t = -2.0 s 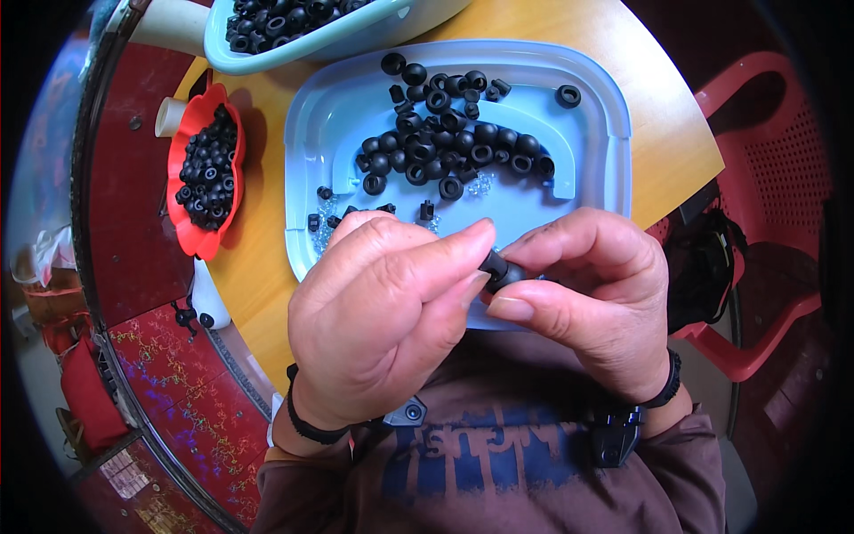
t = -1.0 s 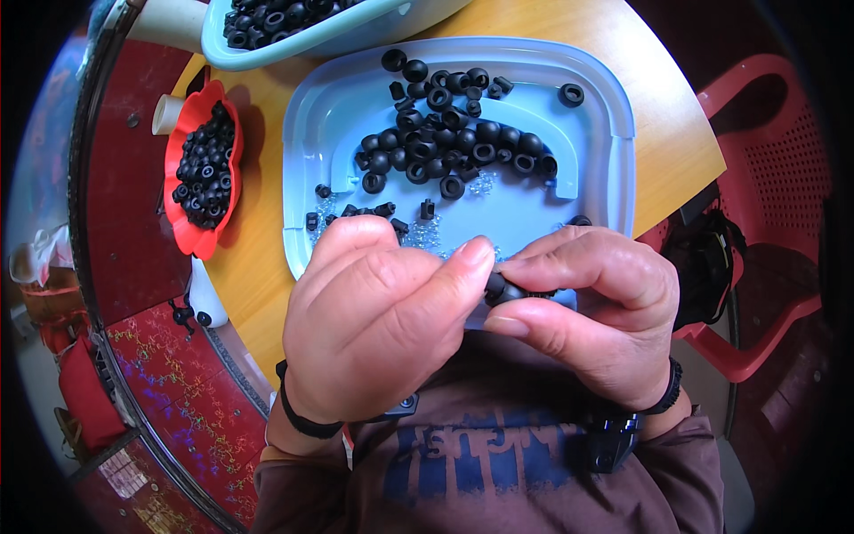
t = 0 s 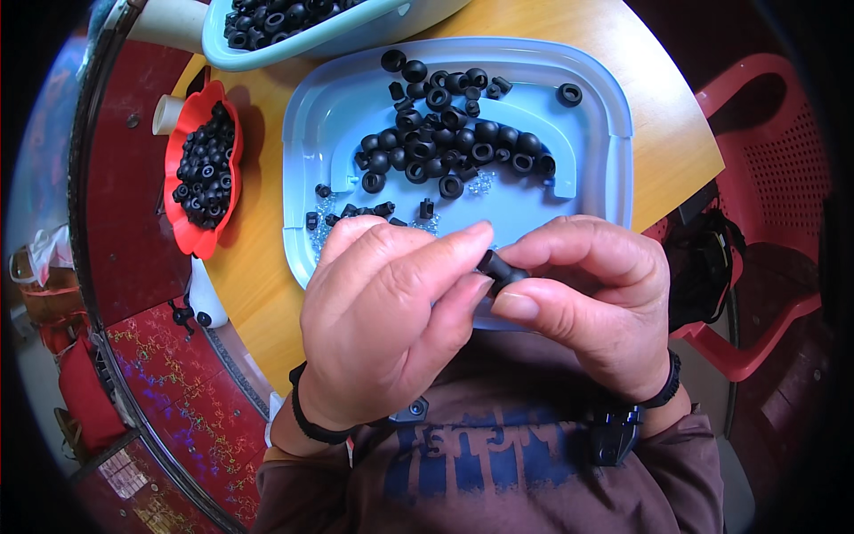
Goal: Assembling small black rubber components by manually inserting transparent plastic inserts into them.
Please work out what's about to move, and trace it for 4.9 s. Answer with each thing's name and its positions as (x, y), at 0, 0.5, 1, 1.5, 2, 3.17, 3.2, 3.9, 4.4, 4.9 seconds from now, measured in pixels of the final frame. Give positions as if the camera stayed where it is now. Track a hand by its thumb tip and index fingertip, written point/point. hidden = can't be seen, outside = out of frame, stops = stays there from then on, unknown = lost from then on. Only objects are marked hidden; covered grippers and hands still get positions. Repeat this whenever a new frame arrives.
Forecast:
black hollow ball shell: (508, 275) (510, 273) (501, 279) (487, 297) (480, 294) (466, 359) (468, 370) outside (495, 523) (481, 524)
small black plug insert: (492, 266) (498, 261) (487, 270) (477, 278) (467, 286) hidden hidden hidden hidden hidden
left hand: (462, 287)/(485, 227) (503, 292)/(478, 230) (497, 291)/(444, 280) (494, 289)/(430, 301) (483, 285)/(420, 287) (482, 356)/(397, 354) (477, 367)/(396, 368) (539, 517)/outside (504, 498)/(463, 519) (500, 513)/(444, 522)

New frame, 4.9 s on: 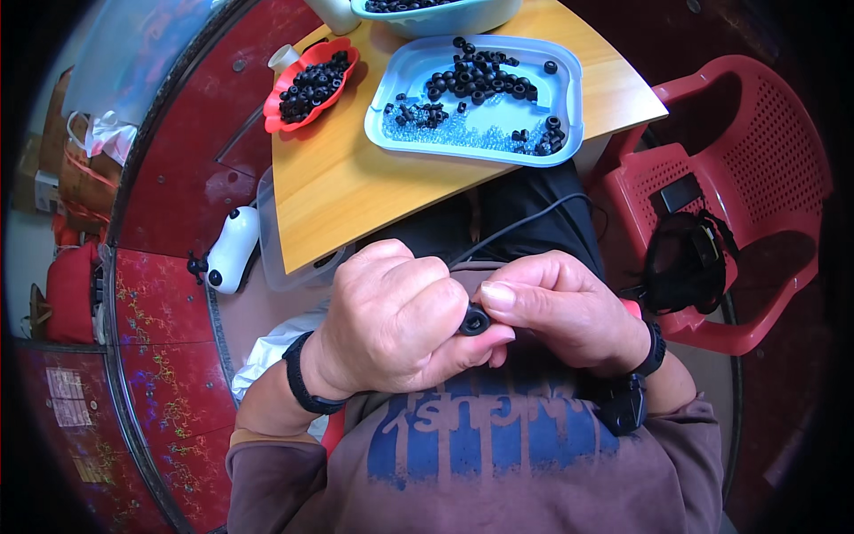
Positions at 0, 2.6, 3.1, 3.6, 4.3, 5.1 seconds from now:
left hand: (496, 338)/(428, 324) (452, 336)/(440, 319) (449, 337)/(438, 315) (411, 342)/(411, 311) (70, 328)/(71, 304) (258, 232)/(261, 208)

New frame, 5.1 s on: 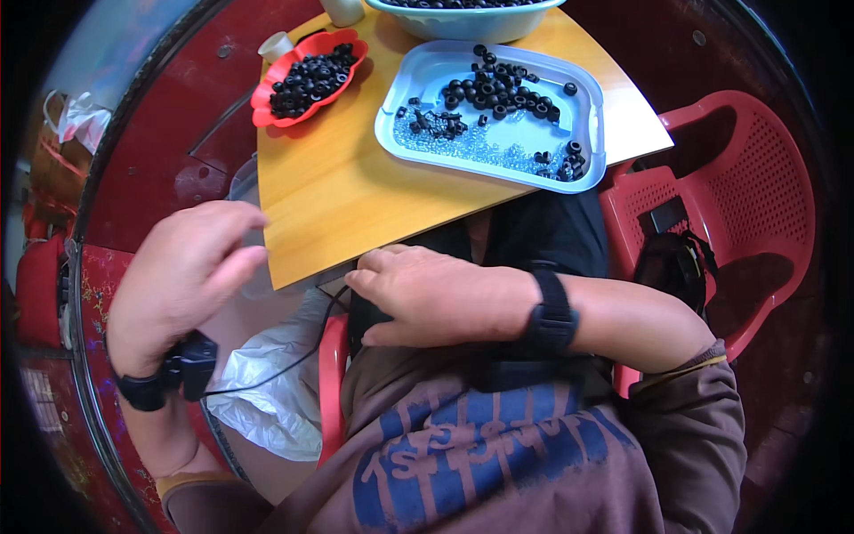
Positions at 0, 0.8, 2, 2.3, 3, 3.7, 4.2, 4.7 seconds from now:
black hollow ball shell: hidden hidden (588, 93) (616, 96) (600, 97) (594, 98) (590, 99) (544, 104)
left hand: (254, 253)/(257, 223) (470, 110)/(478, 97) (498, 130)/(506, 110) (498, 134)/(504, 121) (481, 129)/(487, 115) (483, 135)/(491, 124) (485, 133)/(492, 121) (507, 123)/(512, 102)
right hand: (370, 335)/(368, 291) (637, 193)/(594, 182) (599, 81)/(575, 99) (630, 84)/(602, 99) (614, 84)/(587, 100) (608, 86)/(581, 104) (606, 87)/(580, 105) (553, 104)/(538, 102)

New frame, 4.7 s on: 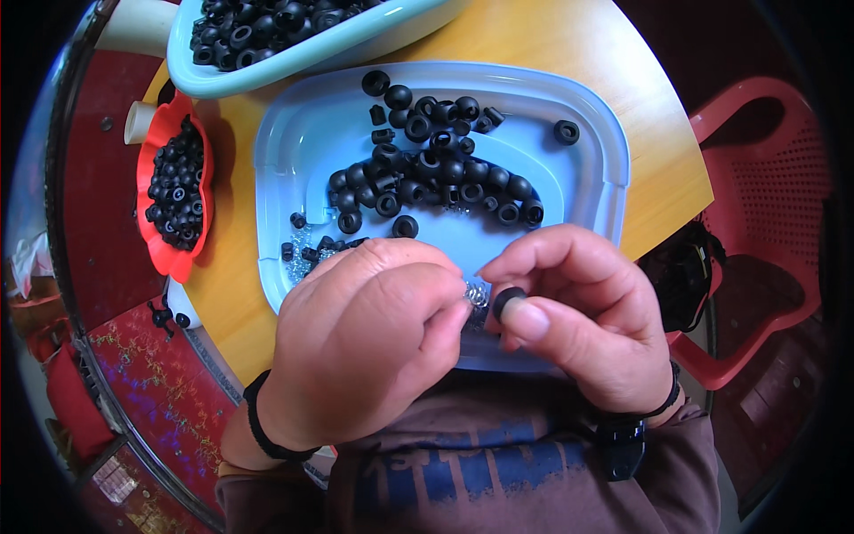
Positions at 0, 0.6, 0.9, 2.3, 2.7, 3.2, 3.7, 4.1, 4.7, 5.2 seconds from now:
black hollow ball shell: (510, 304) (479, 295) (480, 310) (472, 324) (456, 302) (441, 300) (428, 308) (424, 322) (470, 390) (478, 394)
small shiny coil spring: (476, 295) (454, 301) (452, 311) (461, 339) (425, 331) (419, 313) (416, 318) (432, 345) (461, 394) (467, 397)
small black plug insert: (490, 203) (490, 203) (490, 203) (490, 203) (490, 203) (490, 203) (490, 203) (490, 203) (490, 203) (473, 245)
left hand: (444, 303)/(447, 289) (422, 309)/(428, 301) (418, 314)/(422, 299) (434, 341)/(439, 334) (406, 340)/(387, 327) (403, 326)/(387, 313) (407, 335)/(393, 319) (398, 342)/(405, 315) (429, 356)/(445, 317) (462, 221)/(476, 200)
right hand: (527, 319)/(500, 281) (478, 324)/(471, 270) (482, 342)/(471, 286) (489, 346)/(462, 303) (483, 293)/(453, 280) (466, 290)/(427, 270) (457, 291)/(421, 283) (447, 319)/(412, 305) (485, 412)/(464, 373) (491, 419)/(478, 383)

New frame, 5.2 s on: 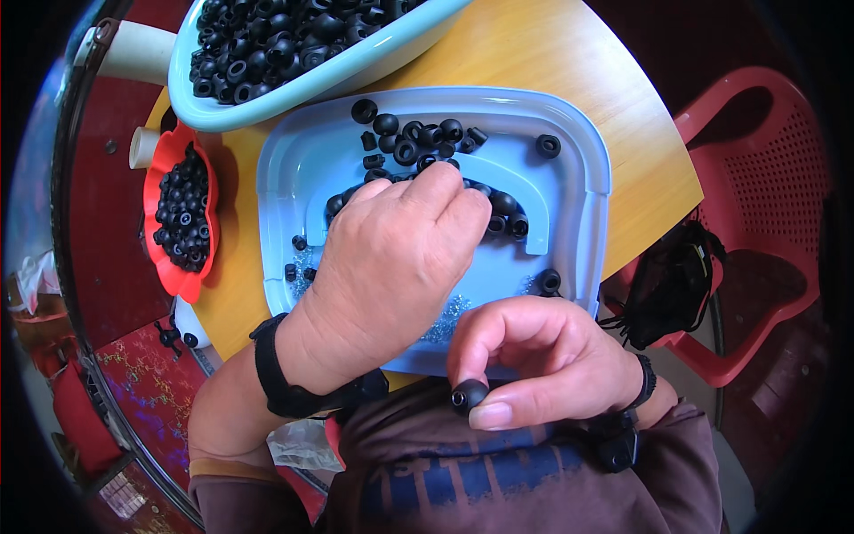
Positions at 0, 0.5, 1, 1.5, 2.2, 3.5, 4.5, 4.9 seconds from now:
black hollow ball shell: (470, 396) (506, 346) (476, 349) (439, 356) (450, 342) (458, 333) (450, 354) (445, 345)
small shiny coil spring: (459, 399) (500, 343) (469, 344) (431, 354) hidden hidden hidden hidden
small black plug insert: (448, 263) (440, 302) (412, 332) (394, 353) (420, 356) (431, 337) stops
left hand: (454, 236)/(466, 216) (420, 317)/(423, 283) (441, 346)/(438, 287) (409, 349)/(409, 309) (425, 347)/(432, 305) (415, 337)/(427, 290) (436, 347)/(416, 306) (446, 351)/(419, 301)
right hand: (483, 419)/(469, 386) (512, 369)/(502, 331) (481, 370)/(476, 332) (448, 376)/(440, 340) (458, 368)/(457, 331) (457, 355)/(477, 329) (460, 377)/(462, 344) (459, 362)/(446, 320)

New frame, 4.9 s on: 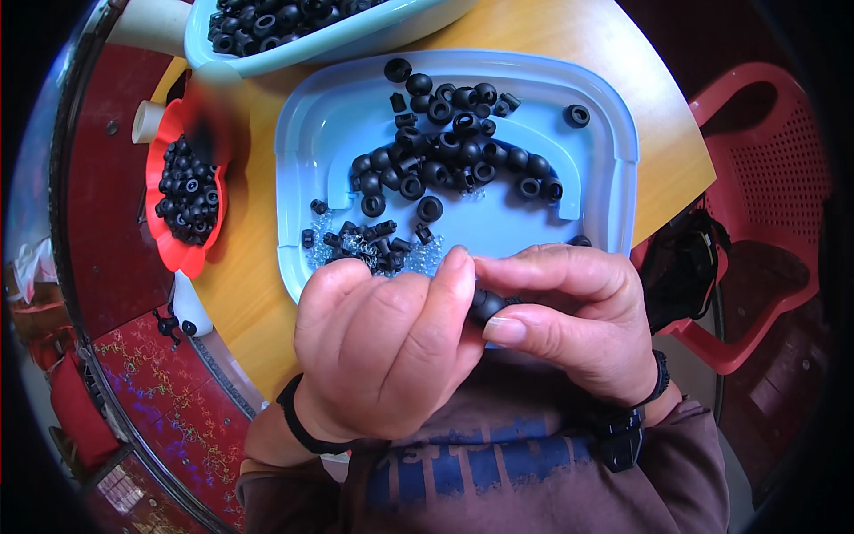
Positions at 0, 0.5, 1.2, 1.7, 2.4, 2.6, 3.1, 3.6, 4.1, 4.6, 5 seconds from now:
black hollow ball shell: (486, 307) (487, 313) (488, 321) (486, 325) (476, 337) (474, 335) (476, 355) (474, 322) (260, 255) hidden hidden
left hand: (480, 319)/(458, 259) (479, 315)/(463, 249) (491, 319)/(431, 312) (475, 317)/(423, 328) (483, 325)/(412, 341) (486, 332)/(407, 340) (477, 332)/(421, 346) (463, 327)/(416, 326) (292, 253)/(261, 258) (244, 208)/(231, 180) (432, 236)/(433, 205)

